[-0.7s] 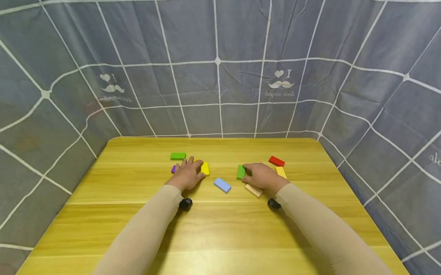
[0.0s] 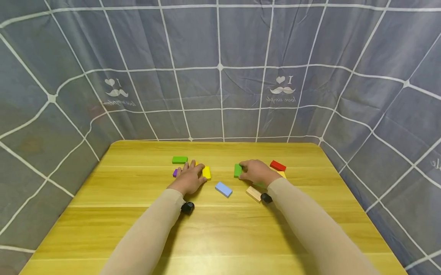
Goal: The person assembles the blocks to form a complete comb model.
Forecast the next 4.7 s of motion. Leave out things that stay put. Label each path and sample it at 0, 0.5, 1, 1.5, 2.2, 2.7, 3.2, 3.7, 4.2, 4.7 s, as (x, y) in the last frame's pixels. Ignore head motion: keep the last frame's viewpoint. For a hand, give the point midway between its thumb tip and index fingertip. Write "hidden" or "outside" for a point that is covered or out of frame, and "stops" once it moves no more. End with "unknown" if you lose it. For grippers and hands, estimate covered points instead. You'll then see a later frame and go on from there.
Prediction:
green rectangular block: (238, 170) (233, 164) (227, 159) stops
right hand: (236, 171) (231, 166) (225, 160) (225, 158) (225, 158) (227, 156) (243, 153) (263, 159) (271, 164) (273, 164)

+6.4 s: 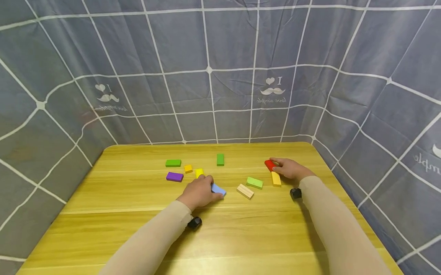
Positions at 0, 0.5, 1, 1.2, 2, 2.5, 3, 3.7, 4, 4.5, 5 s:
light blue block: (218, 190) (220, 190) (219, 189) (219, 186) (220, 178) (221, 174) stops
left hand: (216, 193) (217, 192) (217, 189) (217, 187) (217, 176) (218, 173) stops

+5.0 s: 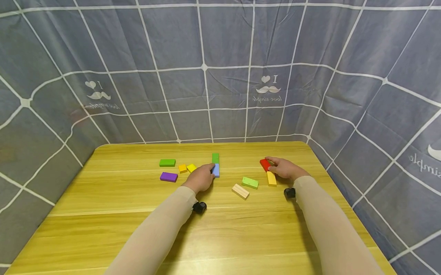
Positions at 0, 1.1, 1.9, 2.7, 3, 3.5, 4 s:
left hand: (213, 169) (193, 170) (192, 173) (193, 173) (193, 173) (193, 173) (193, 170)

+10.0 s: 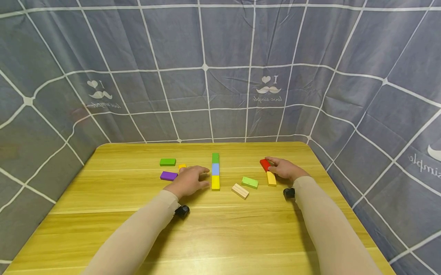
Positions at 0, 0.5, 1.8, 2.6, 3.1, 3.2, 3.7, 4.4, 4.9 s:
small orange square block: (183, 167) hidden (183, 168) (182, 168) (182, 168) (182, 168) (182, 168) (184, 167) (192, 170)
left hand: (207, 178) (189, 169) (179, 168) (179, 168) (179, 168) (179, 169) (178, 168) (179, 167) (188, 170)

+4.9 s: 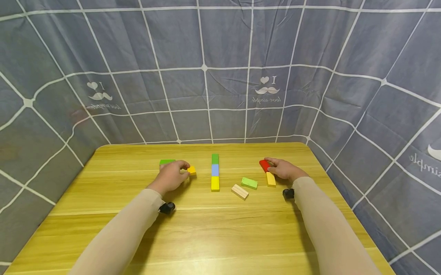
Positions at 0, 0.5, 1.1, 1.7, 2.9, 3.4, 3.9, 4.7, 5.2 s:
small orange square block: (192, 170) (201, 176) (212, 188) (214, 196) stops
left hand: (187, 170) (197, 176) (208, 188) (211, 197) stops

